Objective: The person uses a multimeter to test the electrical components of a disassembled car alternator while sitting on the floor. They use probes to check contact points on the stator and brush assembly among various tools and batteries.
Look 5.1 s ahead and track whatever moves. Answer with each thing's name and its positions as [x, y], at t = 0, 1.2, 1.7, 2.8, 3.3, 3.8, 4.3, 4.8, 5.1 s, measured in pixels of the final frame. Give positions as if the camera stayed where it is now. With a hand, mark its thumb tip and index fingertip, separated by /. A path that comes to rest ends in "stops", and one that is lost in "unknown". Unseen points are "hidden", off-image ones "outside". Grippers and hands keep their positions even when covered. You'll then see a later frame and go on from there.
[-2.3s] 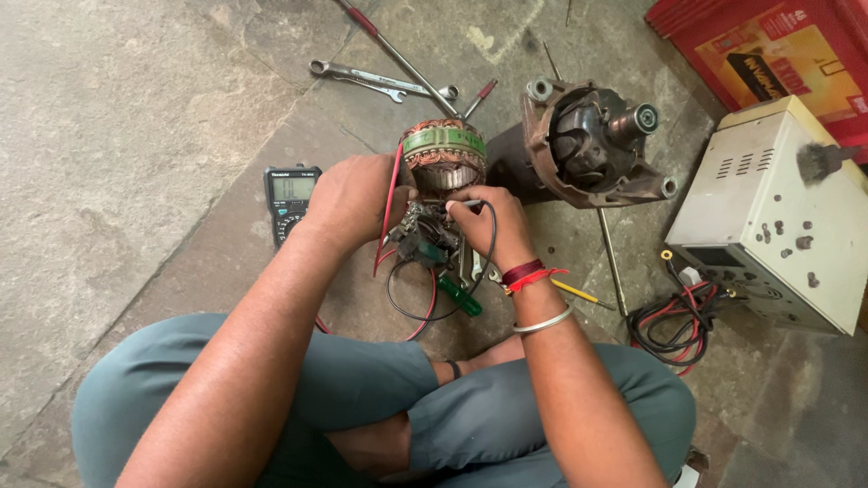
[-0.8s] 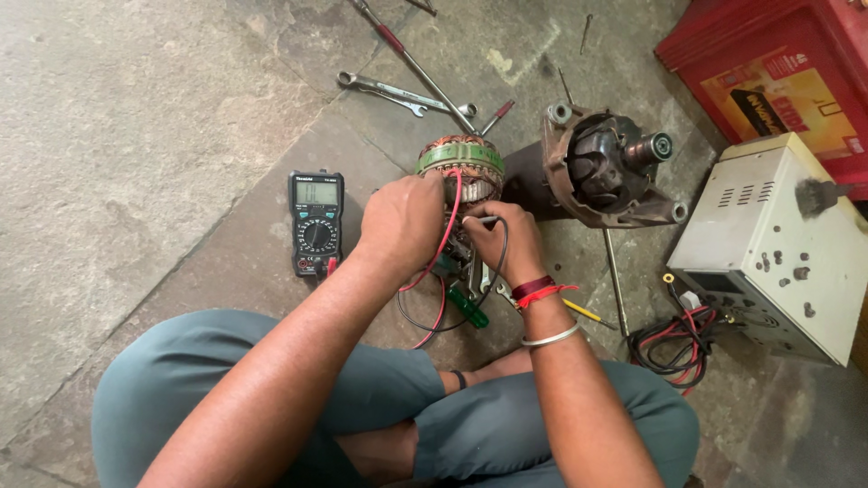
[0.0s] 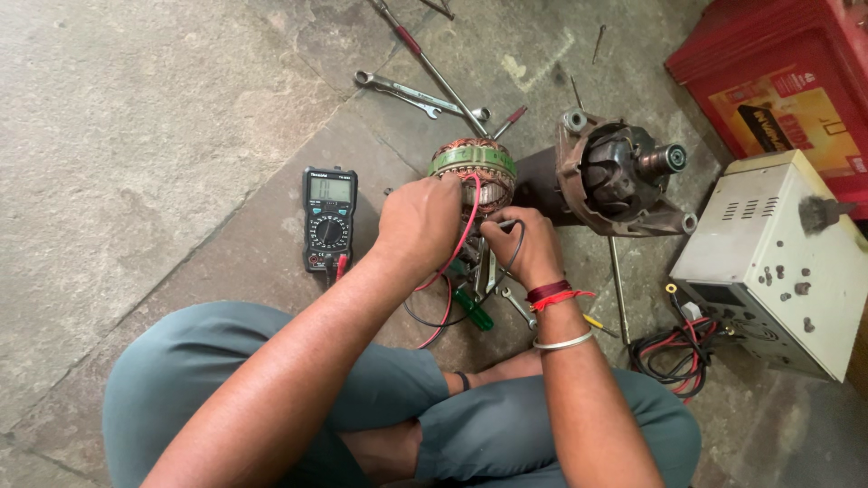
black multimeter probe with lead: [503, 224] [491, 234] [497, 231] [489, 223] stops
right hand: [487, 226]/[491, 220] [476, 241]/[476, 228] [481, 235]/[483, 228] [473, 228]/[472, 218] [472, 227]/[473, 217] [471, 228]/[472, 217] [466, 224]/[466, 210] stops

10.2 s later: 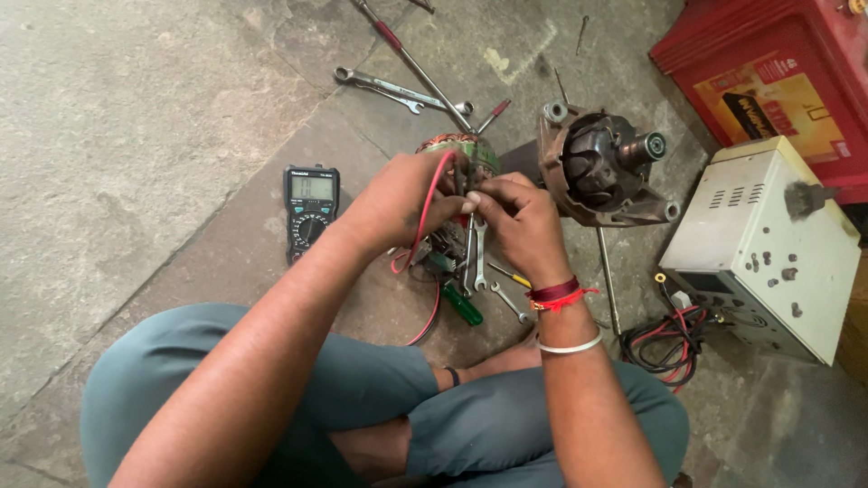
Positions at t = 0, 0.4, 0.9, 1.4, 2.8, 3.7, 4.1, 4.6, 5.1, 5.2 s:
red multimeter probe with lead: [460, 197] [462, 187] [447, 296] [435, 239] [444, 234] [443, 232] [445, 233] [451, 233] stops
black multimeter probe with lead: [468, 187] [468, 180] [456, 303] [416, 252] [386, 250] [396, 252] stops
left hand: [470, 206]/[459, 182] [466, 202]/[465, 183] [447, 334]/[437, 290] [416, 266]/[431, 262] [392, 255]/[392, 247] [397, 256]/[398, 253] stops
right hand: [475, 200]/[477, 194] [471, 206]/[468, 168] [463, 320]/[458, 298] [441, 242]/[429, 229] [444, 239]/[433, 222] [445, 238]/[434, 224] [448, 235]/[434, 223] [453, 234]/[442, 224] [456, 234]/[445, 219] [455, 234]/[443, 217]

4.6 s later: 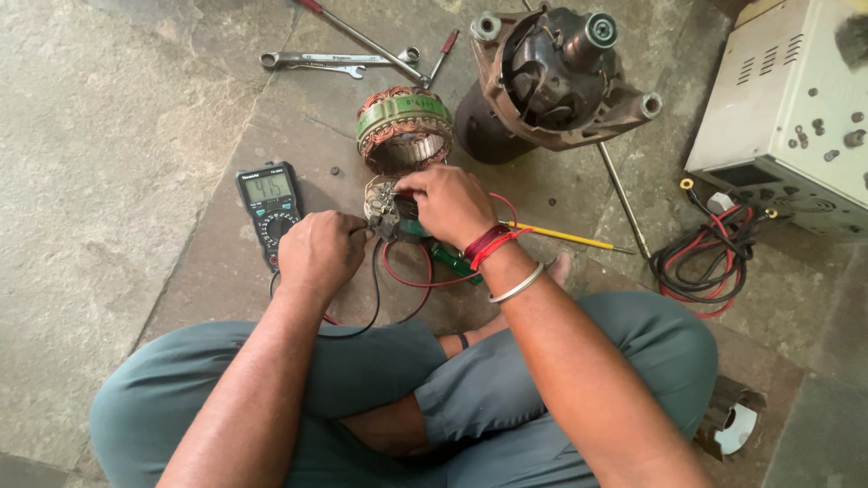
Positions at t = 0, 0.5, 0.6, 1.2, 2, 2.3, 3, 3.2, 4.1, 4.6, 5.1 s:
red multimeter probe with lead: [411, 192] [412, 187] [411, 187] [405, 193] [409, 202] [409, 205] [426, 194] [423, 194] [422, 205] [421, 203] [441, 200]
right hand: [413, 193]/[400, 186] [417, 193]/[402, 180] [416, 192]/[399, 178] [409, 199]/[394, 185] [408, 209]/[393, 183] [409, 220]/[393, 183] [427, 206]/[417, 186] [426, 206]/[416, 184] [421, 218]/[415, 188] [424, 216]/[416, 185] [444, 212]/[429, 193]

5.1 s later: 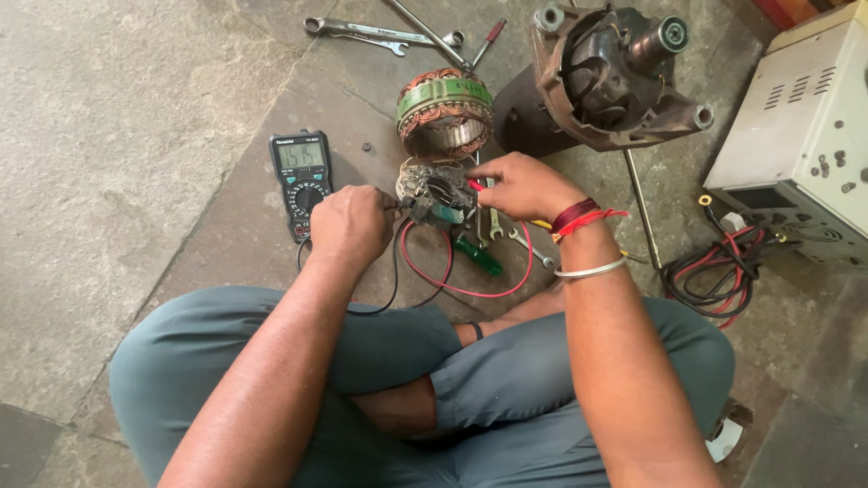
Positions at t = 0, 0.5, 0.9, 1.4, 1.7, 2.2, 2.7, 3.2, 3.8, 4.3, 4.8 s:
red multimeter probe with lead: [476, 186] [473, 191] [470, 190] [468, 190] [468, 190] [485, 148] [454, 240] [425, 327] [430, 386] hidden hidden
black multimeter probe with lead: [391, 207] [391, 206] [393, 208] [393, 207] [393, 207] [393, 211] [385, 211] [393, 221] [383, 232] [397, 245] [401, 251]
left hand: [391, 212]/[393, 209] [391, 213]/[393, 209] [389, 213]/[393, 211] [389, 211]/[393, 210] [391, 212]/[394, 209] [385, 213]/[390, 212] [374, 218]/[387, 208] [384, 232]/[390, 210] [384, 237]/[386, 226] [400, 258]/[403, 237] [408, 261]/[403, 249]
right hand: [480, 198]/[464, 178] [483, 202]/[465, 182] [482, 201]/[463, 182] [472, 202]/[462, 181] [471, 202]/[462, 182] [493, 180]/[486, 130] outside [459, 331]/[457, 322] [470, 392]/[442, 373] [510, 324]/[516, 307] [512, 332]/[507, 308]

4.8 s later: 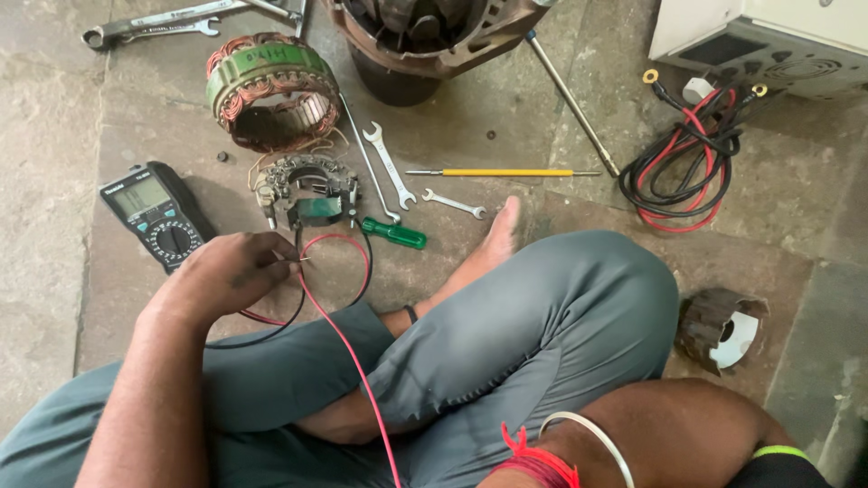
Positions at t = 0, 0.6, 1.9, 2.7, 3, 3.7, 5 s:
red multimeter probe with lead: hidden [402, 177] [370, 159] [366, 182] [368, 185] [365, 182] [341, 176]
black multimeter probe with lead: [279, 259] [278, 250] [228, 207] [240, 216] [242, 219] [244, 216] [186, 175]
left hand: [287, 269]/[287, 254] [299, 267]/[277, 256] [265, 229]/[220, 198] [257, 222]/[255, 209] [257, 218]/[255, 208] [256, 219]/[255, 207] [199, 165]/[196, 146]
right hand: [354, 341]/[359, 309] [365, 212]/[373, 182] [366, 157]/[378, 159] [384, 188]/[365, 182] [385, 187]/[361, 180] [385, 190]/[360, 179] [341, 184]/[343, 169]

